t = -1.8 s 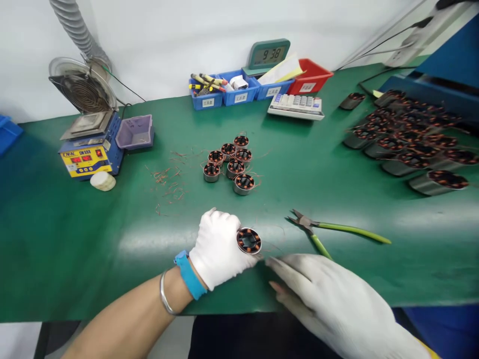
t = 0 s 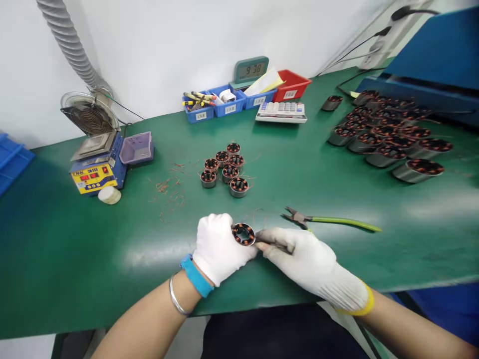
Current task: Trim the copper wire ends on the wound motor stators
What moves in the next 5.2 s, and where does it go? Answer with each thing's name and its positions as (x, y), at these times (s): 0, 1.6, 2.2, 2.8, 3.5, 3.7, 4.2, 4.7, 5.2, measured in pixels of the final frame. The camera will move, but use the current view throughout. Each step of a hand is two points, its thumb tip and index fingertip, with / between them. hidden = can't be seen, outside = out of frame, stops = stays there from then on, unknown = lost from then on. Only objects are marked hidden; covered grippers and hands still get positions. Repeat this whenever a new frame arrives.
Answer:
copper-wound motor stator: (243, 235) (274, 274) (248, 250) (252, 250) (252, 250) (250, 252) (246, 249) (247, 250) (249, 253)
left hand: (254, 243)/(234, 235) (268, 310)/(265, 295) (248, 258)/(254, 243) (205, 225)/(205, 227) (210, 222)/(215, 218) (253, 263)/(250, 230) (239, 260)/(252, 217) (242, 260)/(256, 224) (246, 264)/(256, 227)
right hand: (260, 243)/(251, 244) (286, 272)/(298, 278) (282, 265)/(267, 251) (284, 285)/(267, 268) (283, 285)/(267, 268) (284, 290)/(266, 268) (272, 260)/(255, 253) unknown

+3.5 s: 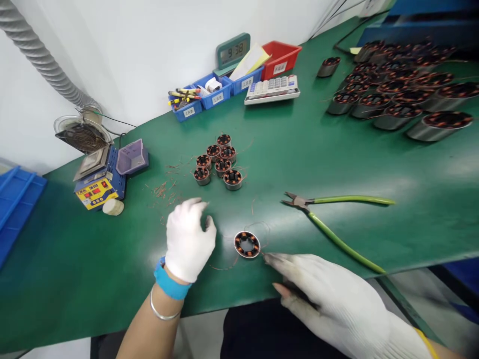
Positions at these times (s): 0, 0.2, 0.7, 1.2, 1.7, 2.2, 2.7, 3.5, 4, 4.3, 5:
left hand: (205, 221)/(210, 216) (253, 256)/(246, 224) (240, 254)/(247, 210) (242, 255)/(253, 216) (248, 258)/(253, 220) (247, 268)/(254, 230) (277, 296)/(278, 281) (270, 275)/(255, 220) (255, 256)/(243, 206) (260, 263)/(244, 206) (226, 231)/(220, 202)
right hand: (285, 276)/(267, 260) (287, 280)/(266, 260) (274, 251)/(256, 245) unknown

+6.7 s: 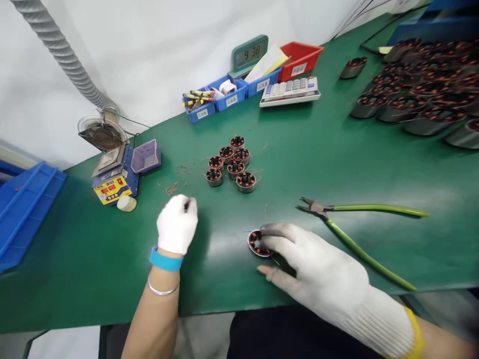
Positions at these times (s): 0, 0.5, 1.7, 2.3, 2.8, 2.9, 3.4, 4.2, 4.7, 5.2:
copper-wound motor stator: (260, 243) (260, 250) (238, 234) (239, 239) (242, 246) (242, 247) (253, 244) (246, 242) (245, 252) (247, 251)
left hand: (194, 202)/(194, 213) (264, 259)/(273, 239) (223, 245)/(237, 206) (241, 248)/(236, 218) (246, 252)/(247, 244) (246, 252)/(248, 245) (248, 251)/(255, 249) (251, 240)/(252, 248) (258, 276)/(246, 229) (258, 270)/(243, 247)
right hand: (267, 256)/(261, 245) (282, 241)/(280, 247) unknown

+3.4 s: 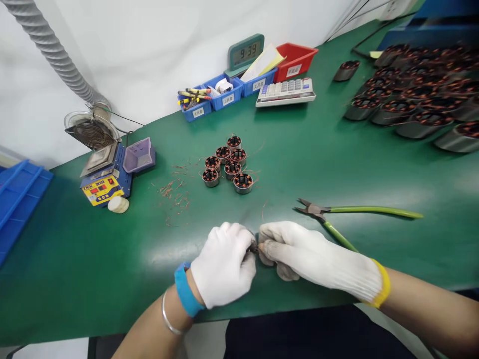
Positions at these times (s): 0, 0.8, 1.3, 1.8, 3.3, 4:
copper-wound motor stator: (250, 246) (243, 245) (243, 255) (245, 254) (289, 277) (263, 261)
left hand: (246, 254)/(252, 252) (248, 242)/(250, 251) (256, 281)/(243, 231) (256, 274)/(241, 250) outside/(280, 299) (277, 272)/(268, 248)
right hand: (260, 251)/(269, 257) (264, 265)/(268, 271) (276, 239)/(250, 228) (262, 247)/(267, 256) (305, 262)/(314, 274) (298, 268)/(295, 233)

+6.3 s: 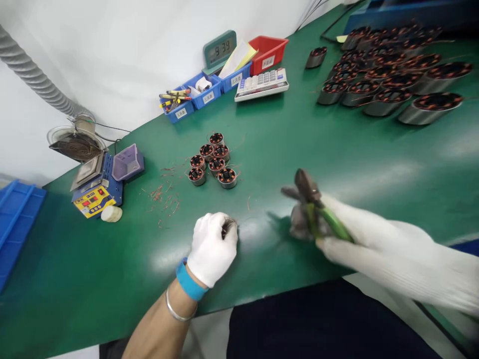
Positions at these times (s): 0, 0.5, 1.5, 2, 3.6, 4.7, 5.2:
copper-wound motor stator: (228, 230) (230, 232) (221, 239) (223, 240) (243, 233) (226, 242) (228, 241)
green-handled cutting pliers: (325, 215) (282, 260) (310, 226) (324, 210) (324, 210) (324, 210) (319, 234)
left hand: (228, 225)/(231, 232) (228, 226)/(232, 232) (223, 246)/(214, 242) (227, 250)/(223, 235) (257, 239)/(240, 222) (237, 252)/(224, 232) (233, 238)/(237, 241)
right hand: (315, 234)/(286, 199) (278, 267)/(266, 262) unknown

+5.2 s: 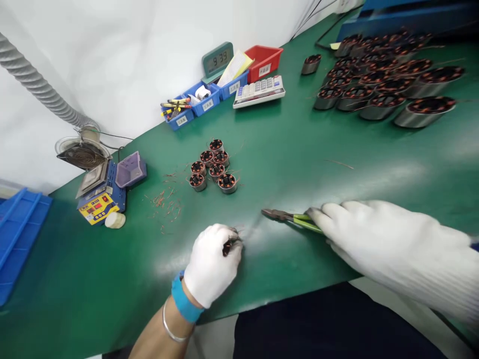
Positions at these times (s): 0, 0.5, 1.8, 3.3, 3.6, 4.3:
copper-wound motor stator: (231, 246) (231, 243) (376, 111) stops
green-handled cutting pliers: (318, 238) (315, 258) (291, 231) (291, 231) (291, 231) (389, 177)
copper-wound motor stator: (227, 182) (227, 182) (227, 182) (227, 182) (227, 182) (202, 216)
left hand: (234, 243)/(239, 246) (234, 240)/(241, 240) (190, 213)/(182, 204) (219, 215)/(204, 197) (237, 190)/(214, 177) (214, 211)/(194, 196)

